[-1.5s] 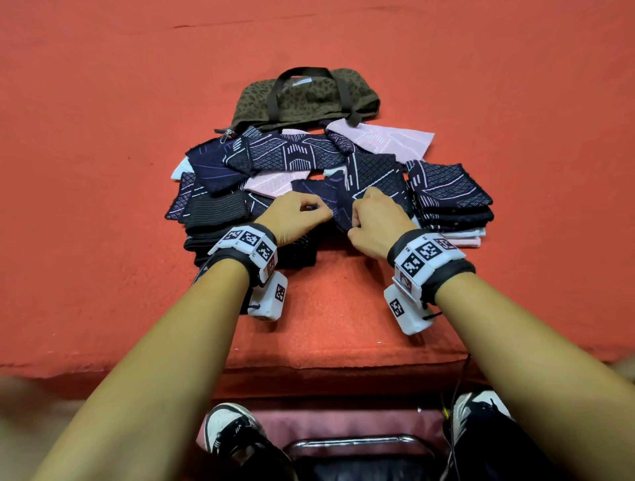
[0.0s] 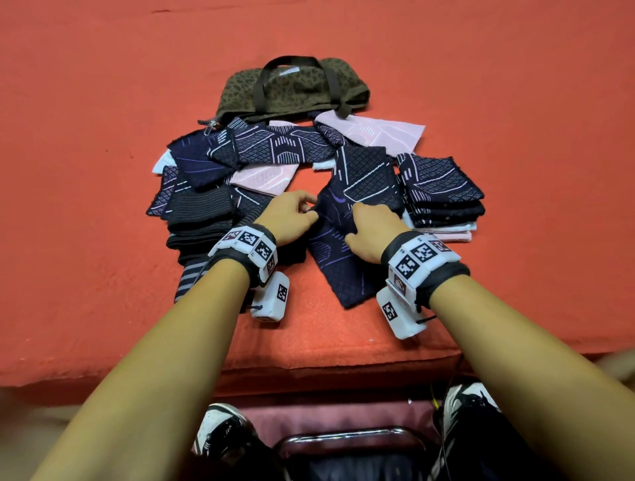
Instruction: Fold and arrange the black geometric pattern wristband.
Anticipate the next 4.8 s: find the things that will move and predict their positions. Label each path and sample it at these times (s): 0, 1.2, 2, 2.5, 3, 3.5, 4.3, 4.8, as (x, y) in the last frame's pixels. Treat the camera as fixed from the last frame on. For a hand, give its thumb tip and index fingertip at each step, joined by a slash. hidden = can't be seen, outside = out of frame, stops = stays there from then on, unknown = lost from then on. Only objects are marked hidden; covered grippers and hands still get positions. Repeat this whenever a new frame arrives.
navy sleeve with purple pattern: (339, 243) (348, 232) (335, 263) (359, 263) (365, 261) (373, 260) (375, 261) (386, 230)
left hand: (313, 215)/(319, 205) (333, 208)/(334, 210) (327, 221)/(321, 233) (355, 224)/(349, 237) (330, 236)/(348, 234) (343, 243)/(345, 235) (350, 248)/(351, 240) (285, 193)/(295, 191)
right hand: (354, 233)/(359, 227) (367, 208)/(371, 214) (332, 260)/(334, 238) (357, 200)/(366, 230) (364, 226)/(378, 236) (399, 242)/(401, 240) (398, 240)/(391, 232) (311, 227)/(328, 221)

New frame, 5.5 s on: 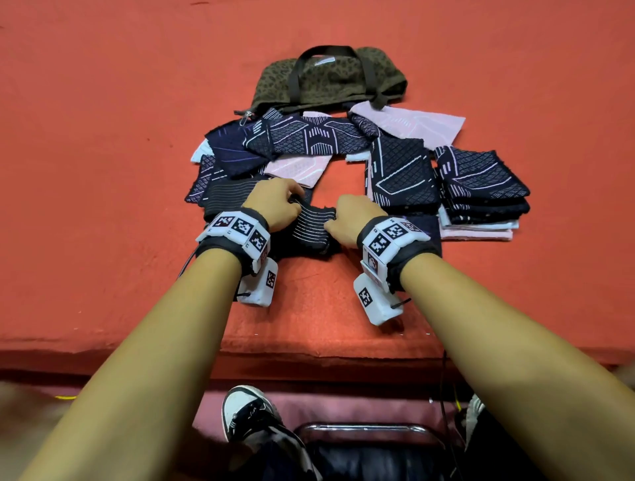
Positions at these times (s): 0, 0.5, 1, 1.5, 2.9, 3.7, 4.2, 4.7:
black wrap with thin white stripes: (310, 228) (309, 226) (311, 227) (323, 212) (276, 173) (245, 204) (227, 245) (228, 257)
black wrap with wide gray stripes: (240, 270) (240, 270) (240, 270) (240, 270) (240, 270) (240, 270) (240, 270) (229, 291)
left hand: (295, 202)/(304, 191) (296, 205)/(299, 197) (299, 209)/(305, 198) (318, 207)/(303, 194) (275, 158)/(259, 156) (247, 189)/(236, 184) (227, 231)/(221, 230) (234, 242)/(226, 252)
right hand: (331, 222)/(339, 223) (320, 225)/(333, 226) (323, 229)/(337, 214) (345, 210)/(350, 204) (310, 155)/(326, 151) (279, 188)/(292, 184) (253, 227)/(273, 225) (242, 244)/(259, 253)

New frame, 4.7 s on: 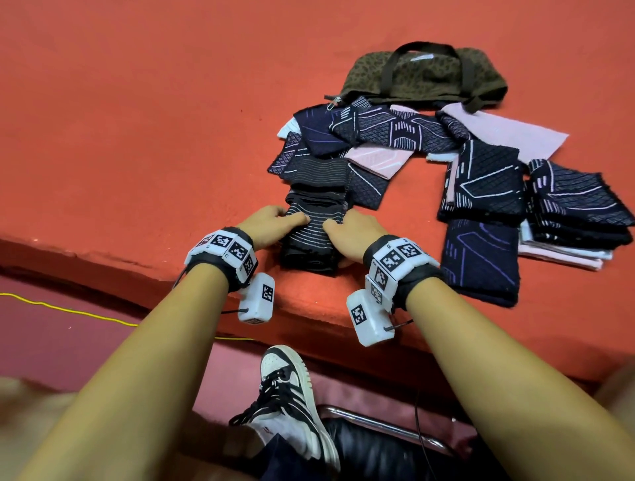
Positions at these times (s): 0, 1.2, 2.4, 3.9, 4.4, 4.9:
black wrap with thin white stripes: (314, 228) (255, 195) (264, 174) (258, 174) stops
black wrap with wide gray stripes: (310, 259) (244, 221) (257, 201) stops
left hand: (315, 217)/(301, 226) (246, 188)/(234, 196) (256, 164)/(243, 169) (374, 166)/(370, 154) (376, 166)/(370, 161) (380, 157)/(365, 161)
right hand: (322, 220)/(330, 232) (258, 199)/(274, 207) (286, 193)/(281, 195) (391, 173)/(396, 169) (389, 166)/(405, 151) (396, 171)/(403, 163)

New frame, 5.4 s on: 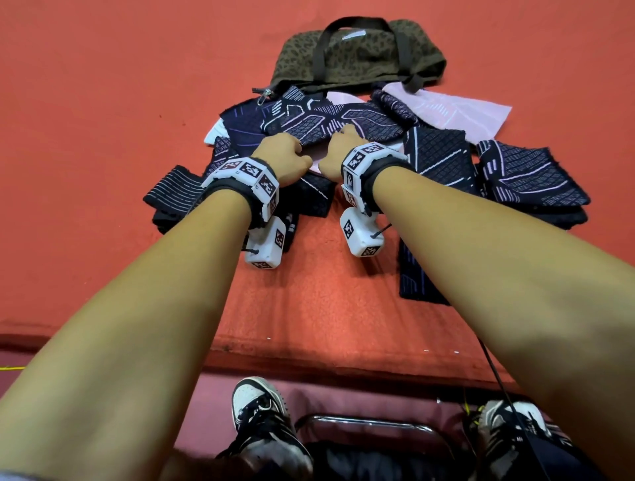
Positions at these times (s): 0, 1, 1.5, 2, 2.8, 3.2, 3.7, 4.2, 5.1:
black sleeve with pink geometric pattern: (332, 123) (348, 215) (361, 220) (364, 215) (362, 250) (357, 224) (338, 230) (342, 234) (348, 240)
left hand: (302, 163)/(297, 166) (327, 212)/(327, 201) (350, 229)/(353, 216) (354, 234)/(355, 213) (355, 220)/(361, 226) (345, 218)/(344, 199) (322, 221)/(307, 198) (332, 237)/(329, 202) (345, 220)/(338, 194)
right hand: (323, 164)/(339, 152) (339, 255)/(354, 260) (369, 244)/(377, 217) (370, 243)/(378, 223) (362, 232)/(361, 217) (370, 234)/(372, 212) (351, 267)/(358, 218) (359, 254)/(347, 230) (356, 237)/(364, 236)

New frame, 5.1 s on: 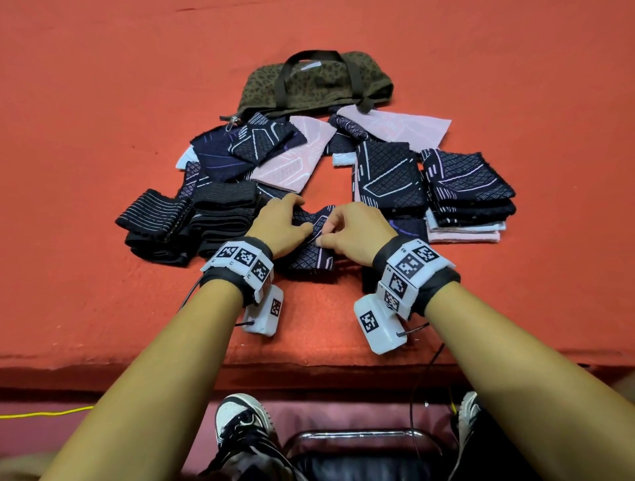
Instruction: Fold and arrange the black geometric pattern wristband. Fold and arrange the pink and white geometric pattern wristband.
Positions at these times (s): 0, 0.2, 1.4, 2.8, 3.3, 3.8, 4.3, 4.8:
black sleeve with pink geometric pattern: (313, 243) (326, 247) (396, 254) (381, 255) (397, 252) stops
left hand: (310, 226)/(302, 203) (317, 223)/(315, 209) (378, 249)/(362, 240) (372, 253)/(359, 241) (346, 243)/(344, 235) (269, 166)/(271, 163) (223, 139)/(221, 141) (249, 153)/(244, 143)
right hand: (319, 240)/(325, 238) (338, 243)/(338, 216) (429, 243)/(419, 228) (384, 261)/(392, 239) (365, 236)/(365, 226) (289, 169)/(295, 163) (279, 112)/(280, 114) (278, 137)/(285, 127)

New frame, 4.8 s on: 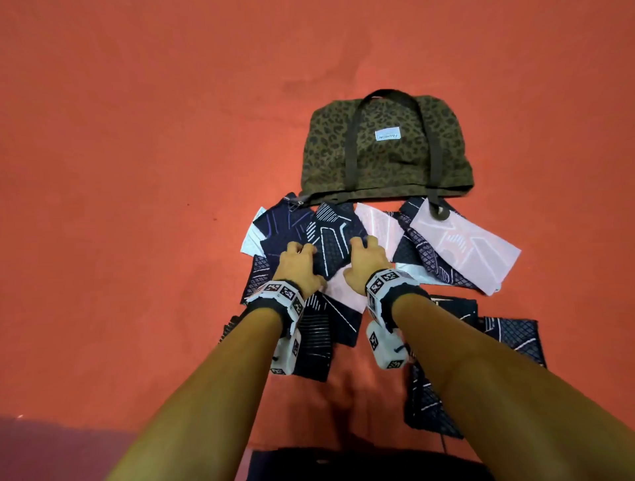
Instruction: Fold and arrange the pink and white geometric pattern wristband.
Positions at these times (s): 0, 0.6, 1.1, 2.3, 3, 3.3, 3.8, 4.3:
black sleeve with white geometric pattern: (333, 239) (332, 233) (356, 263) (357, 381) (367, 371) (373, 379) stops
left hand: (321, 281)/(312, 251) (335, 263)/(326, 244) (335, 266)/(332, 263) (322, 397)/(327, 380) (367, 386)/(365, 380) (374, 370)/(376, 380) (356, 385)/(357, 362) (352, 376)/(345, 367)
right hand: (352, 274)/(355, 247) (347, 255)/(337, 242) (372, 289)/(360, 286) (381, 403)/(389, 391) (370, 387)/(361, 370) (389, 358)/(387, 367) (395, 374)/(394, 357) (397, 378)/(397, 352)

